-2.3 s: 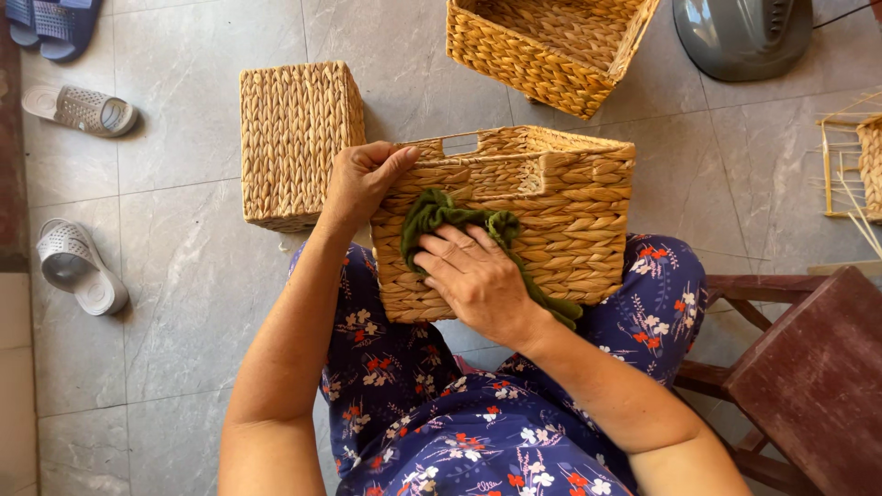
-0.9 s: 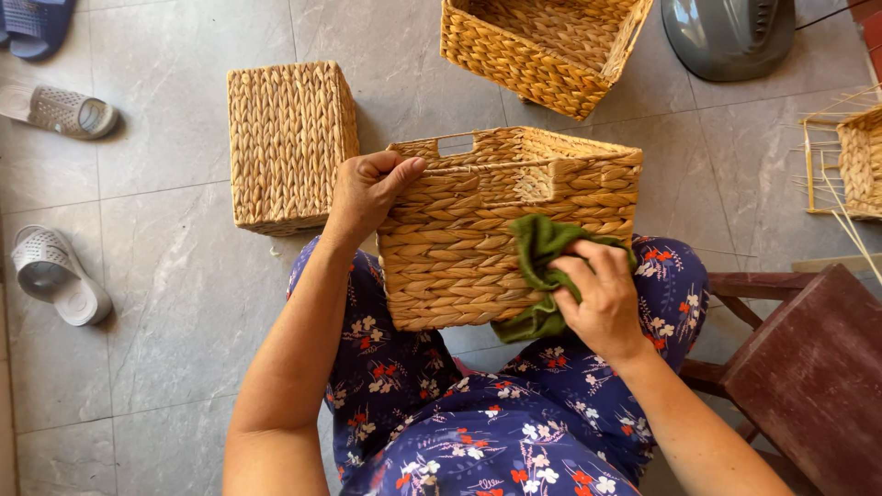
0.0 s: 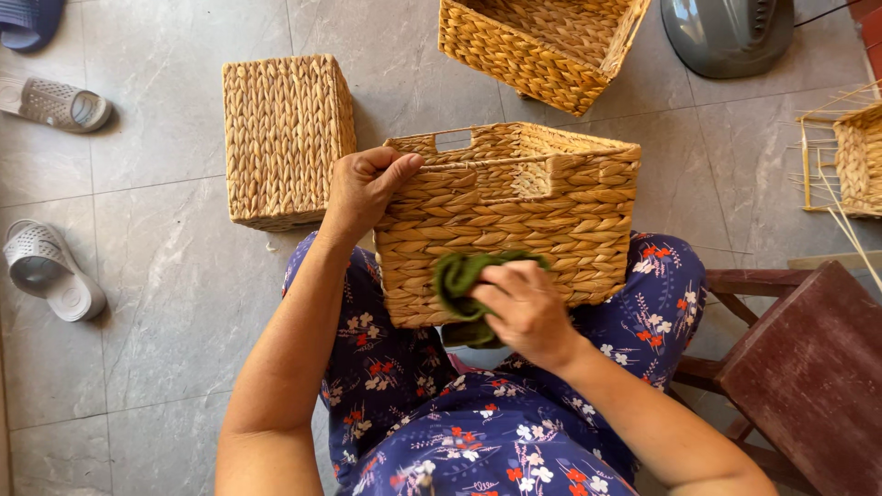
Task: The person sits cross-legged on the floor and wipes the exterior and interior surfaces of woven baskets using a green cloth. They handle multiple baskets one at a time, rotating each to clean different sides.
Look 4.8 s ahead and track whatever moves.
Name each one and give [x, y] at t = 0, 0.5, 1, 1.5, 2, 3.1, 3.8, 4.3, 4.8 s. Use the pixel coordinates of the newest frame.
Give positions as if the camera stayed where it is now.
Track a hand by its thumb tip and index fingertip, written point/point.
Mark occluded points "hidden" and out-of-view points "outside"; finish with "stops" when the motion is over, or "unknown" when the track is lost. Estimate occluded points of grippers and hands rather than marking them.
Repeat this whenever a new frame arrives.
green cloth: [475, 287] [517, 265] [428, 274] [554, 255] [397, 254] [435, 246] [443, 244] [415, 219] [465, 226]
left hand: [417, 158]/[405, 181] [413, 155]/[398, 182] [406, 154]/[389, 179] [415, 151]/[404, 180] [403, 143]/[400, 168] [405, 143]/[408, 171] [372, 130]/[421, 157] [332, 125]/[418, 143] [368, 127]/[426, 147]
right hand: [487, 309]/[477, 293] [512, 292]/[502, 276] [427, 311]/[405, 296] [555, 280]/[545, 262] [396, 297]/[373, 276] [438, 275]/[419, 243] [433, 246]/[415, 215] [383, 237]/[370, 199] [452, 242]/[437, 208]

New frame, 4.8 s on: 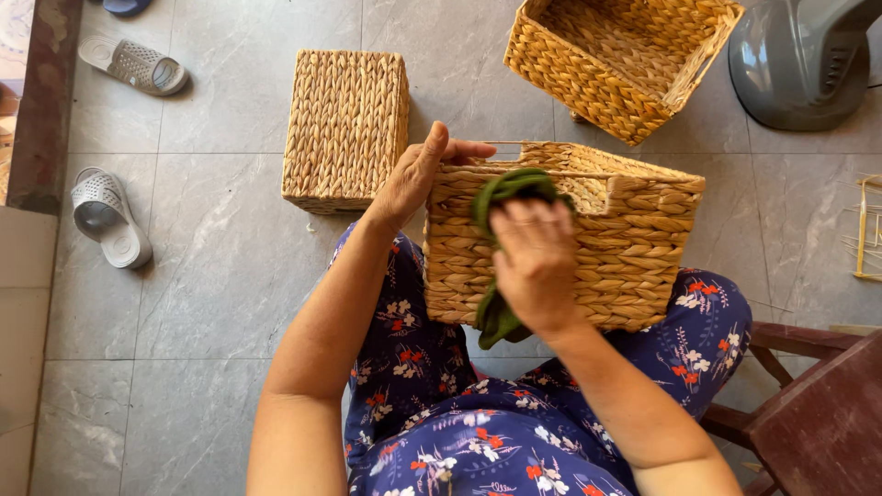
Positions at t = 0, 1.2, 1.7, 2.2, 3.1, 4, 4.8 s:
green cloth: [513, 234] [509, 245] [456, 254] [606, 276] [631, 261] [617, 246] [558, 264]
left hand: [437, 125]/[485, 153] [451, 134]/[479, 154] [454, 140]/[475, 153] [459, 144]/[475, 158] stops
right hand: [496, 248]/[489, 212] [508, 253]/[492, 219] [450, 292]/[432, 267] [606, 286]/[602, 260] [639, 244]/[657, 207] [597, 264]/[590, 236] [519, 289]/[511, 264]

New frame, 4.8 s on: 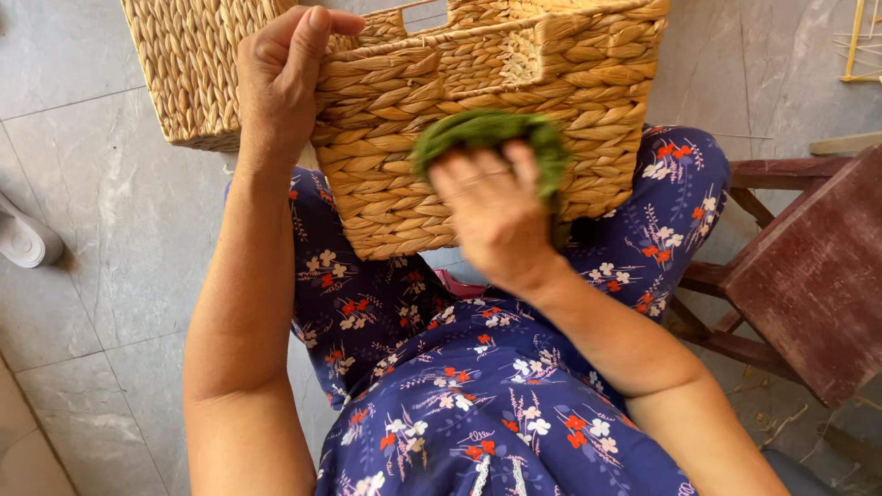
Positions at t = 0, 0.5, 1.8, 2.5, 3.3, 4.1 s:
green cloth: [499, 152] [540, 148] [417, 105] [427, 102] [462, 137] [599, 99]
left hand: [319, 11]/[355, 31] [324, 18]/[357, 31] outside/[357, 11] outside/[361, 15] [303, 5]/[354, 24] [301, 12]/[344, 27]
right hand: [459, 192]/[443, 164] [498, 191]/[483, 159] [341, 179]/[322, 123] [352, 181]/[331, 120] [392, 220]/[376, 172] [543, 103]/[568, 48]

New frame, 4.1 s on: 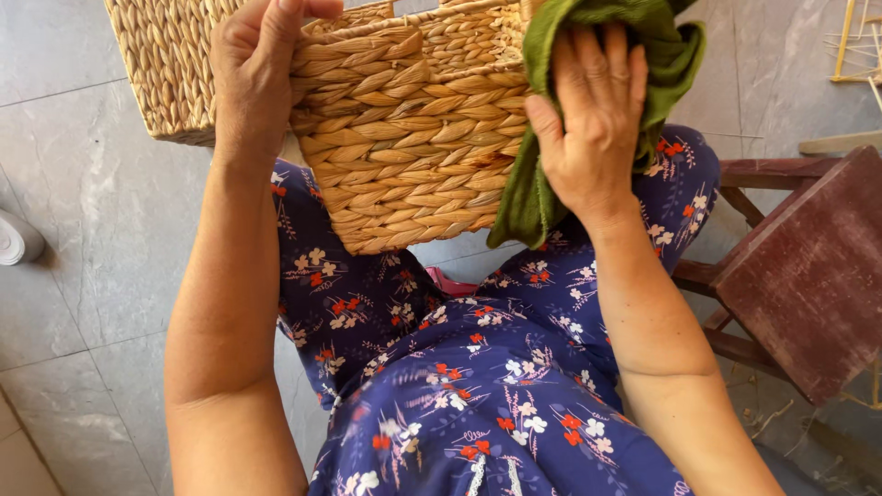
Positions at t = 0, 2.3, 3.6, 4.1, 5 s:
woven basket with cutout handles: [466, 101] [481, 102] [451, 115] [451, 120] [458, 110]
green cloth: [593, 96] [510, 172] [556, 119] [579, 131] [571, 163]
left hand: [288, 2]/[333, 19] [296, 17]/[295, 43] outside/[315, 19] outside/[317, 18] outside/[274, 38]
right hand: [537, 100]/[562, 44] [450, 262]/[426, 226] [497, 151]/[506, 103] [554, 164]/[547, 123] [532, 205]/[516, 172]

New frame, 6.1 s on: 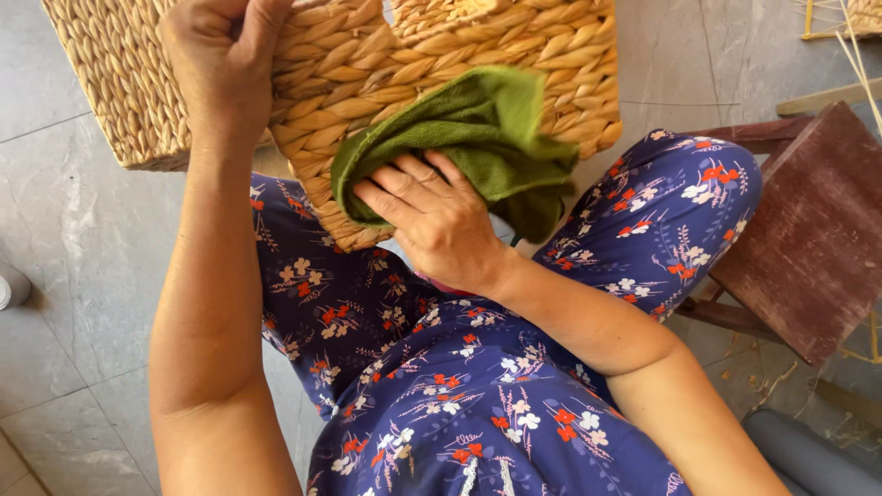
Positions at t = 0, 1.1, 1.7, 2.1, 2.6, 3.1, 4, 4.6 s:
woven basket with cutout handles: [438, 85] [469, 76] [478, 89] [468, 96] [452, 93] [451, 100] [449, 94] [456, 91]
green cloth: [466, 154] [483, 92] [452, 89] [472, 86] [399, 126] [455, 115] [467, 106] [421, 140]
left hand: outside/[263, 33] outside/[323, 18] outside/[338, 32] outside/[325, 40] outside/[299, 32] [289, 1]/[287, 54] outside/[290, 48] [297, 9]/[293, 48]
right hand: [408, 212]/[379, 182] [437, 154]/[401, 107] [402, 139]/[373, 77] [410, 132]/[405, 63] [338, 211]/[298, 166] [404, 176]/[366, 141] [424, 181]/[377, 151] [422, 208]/[371, 179]

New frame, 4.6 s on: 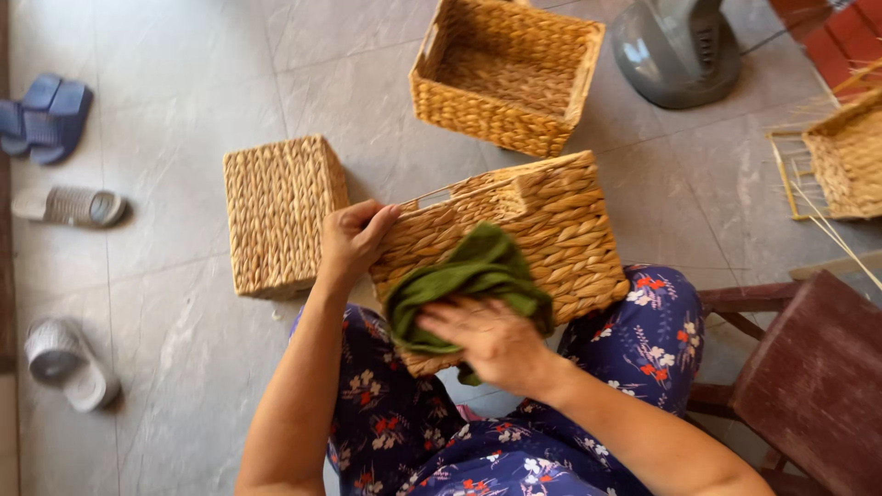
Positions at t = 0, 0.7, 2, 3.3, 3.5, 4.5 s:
woven basket with cutout handles: [496, 256] [493, 254] [487, 253] [488, 247] [486, 246] [465, 248]
green cloth: [469, 289] [466, 295] [545, 279] [552, 276] [530, 285] [561, 248]
left hand: [393, 207]/[385, 227] [393, 200]/[390, 219] [389, 197]/[387, 214] [390, 190]/[383, 202] [389, 189]/[376, 209] [383, 198]/[366, 225]
right hand: [467, 343]/[429, 317] [437, 361]/[400, 336] [522, 325]/[506, 291] [531, 317]/[524, 279] [488, 338]/[475, 299] [509, 293]/[508, 258]

